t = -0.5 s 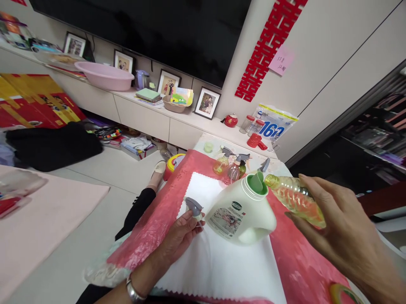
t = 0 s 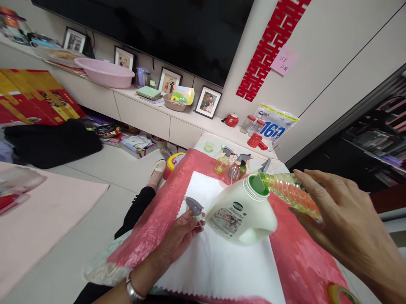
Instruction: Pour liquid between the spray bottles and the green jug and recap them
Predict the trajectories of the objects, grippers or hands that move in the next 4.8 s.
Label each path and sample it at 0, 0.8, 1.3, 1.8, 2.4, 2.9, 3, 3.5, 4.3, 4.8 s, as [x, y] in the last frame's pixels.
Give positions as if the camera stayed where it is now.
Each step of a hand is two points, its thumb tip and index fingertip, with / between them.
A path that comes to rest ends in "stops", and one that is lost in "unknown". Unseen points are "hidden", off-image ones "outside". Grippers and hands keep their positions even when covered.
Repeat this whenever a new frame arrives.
yellow ribbed spray bottle: [293, 193] [294, 191] [294, 189] [295, 188] [295, 188] [294, 187] [294, 187] [294, 186] [293, 184] [292, 183]
right hand: [301, 202]/[298, 176] [305, 199]/[296, 174] [306, 198]/[297, 174] [307, 196]/[296, 173] [308, 196]/[296, 174] [306, 195]/[296, 174] [306, 194]/[295, 173] [306, 194]/[295, 172] [311, 192]/[294, 171] [311, 190]/[292, 170]

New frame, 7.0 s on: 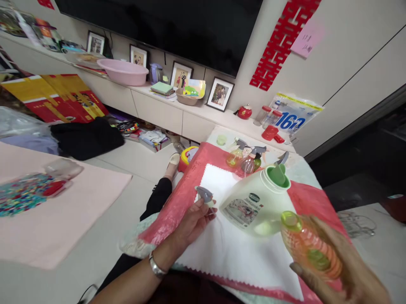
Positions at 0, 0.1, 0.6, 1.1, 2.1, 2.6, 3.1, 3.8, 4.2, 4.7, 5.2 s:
yellow ribbed spray bottle: [310, 247] [293, 255] [247, 260] [240, 258] [235, 260] [230, 261] [228, 263] [227, 262] [226, 261] [225, 264] [223, 267]
grey trigger spray head: [205, 195] [200, 190] [190, 183] [207, 197] [222, 213] [223, 212] [222, 212] [224, 211] [225, 216] [219, 216] [217, 215]
left hand: [210, 203]/[211, 196] [205, 200]/[206, 194] [198, 192]/[196, 180] [215, 213]/[214, 199] [228, 235]/[231, 219] [225, 228]/[230, 218] [227, 230]/[229, 221] [228, 233]/[223, 220] [225, 229]/[225, 220] [226, 231]/[226, 223] [226, 235]/[230, 227]
right hand: [299, 255]/[310, 217] [283, 264]/[293, 230] [243, 270]/[254, 241] [234, 268]/[249, 237] [228, 269]/[243, 235] [224, 269]/[238, 235] [221, 271]/[236, 236] [219, 272]/[235, 237] [220, 272]/[233, 236] [222, 279]/[230, 237] [222, 282]/[229, 237]

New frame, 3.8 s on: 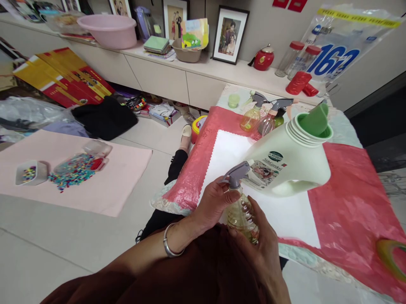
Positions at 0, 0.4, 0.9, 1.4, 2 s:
grey trigger spray head: [237, 174] [239, 179] [231, 179] stops
left hand: [242, 195]/[237, 183] [239, 191]/[239, 182] [239, 193]/[240, 186] [239, 196]/[244, 189] [239, 198]/[244, 187]
right hand: [234, 227]/[250, 198] [235, 227]/[248, 197] [237, 232]/[245, 198] [237, 235]/[243, 198] [239, 238]/[243, 199]

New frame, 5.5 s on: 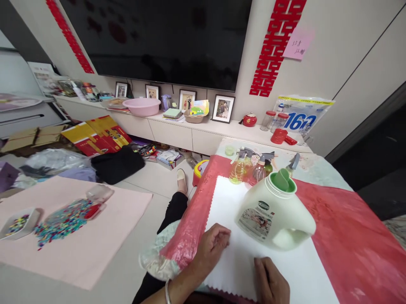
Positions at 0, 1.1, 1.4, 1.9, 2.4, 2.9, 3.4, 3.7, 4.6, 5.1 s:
left hand: [229, 233]/[230, 235] [230, 230]/[232, 247] [235, 230]/[236, 260] [228, 226]/[225, 258] [230, 230]/[227, 264] [230, 232]/[227, 265] [230, 233]/[228, 264] [229, 234]/[228, 266] [229, 231]/[227, 262] [233, 240]/[236, 238]

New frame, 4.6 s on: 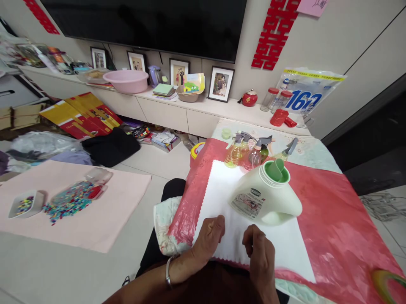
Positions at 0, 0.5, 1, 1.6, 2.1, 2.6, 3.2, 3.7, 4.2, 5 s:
yellow ribbed spray bottle: [234, 155] [234, 155] [234, 155] [234, 155] [234, 153] [233, 168] [232, 204] [228, 214] [229, 211] [225, 211]
grey trigger spray head: [239, 139] [239, 139] [239, 139] [239, 139] [237, 138] [234, 151] [236, 191] [234, 201] [231, 199] [231, 196]
pale green detergent jug: [265, 196] [265, 196] [265, 198] [291, 214] [291, 212] [292, 211] stops
left hand: [221, 215]/[219, 239] [225, 219]/[228, 217] [223, 219]/[228, 218] [221, 188]/[221, 175] [240, 164]/[230, 151] [238, 180]/[230, 163] [237, 210]/[229, 187] [240, 221]/[235, 203] [243, 224]/[236, 203] [238, 222]/[232, 198]
right hand: [261, 229]/[246, 248] [296, 219]/[311, 207] [283, 208]/[287, 201] [312, 224]/[319, 221] [311, 219]/[319, 220] [312, 220]/[319, 221] [305, 246]/[325, 244] [231, 209]/[237, 201] [228, 206]/[234, 199] [227, 203]/[237, 185]

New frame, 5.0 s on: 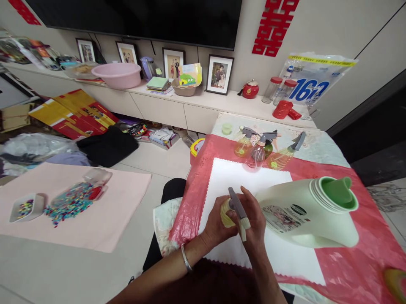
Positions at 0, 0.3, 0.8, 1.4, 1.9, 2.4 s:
grey trigger spray head: [237, 206] [236, 202] [233, 200] [233, 199] [246, 189] hidden
right hand: [232, 208]/[242, 188] [230, 209]/[231, 196] [230, 208]/[234, 195] [229, 207]/[235, 189] [241, 196]/[238, 185] unknown

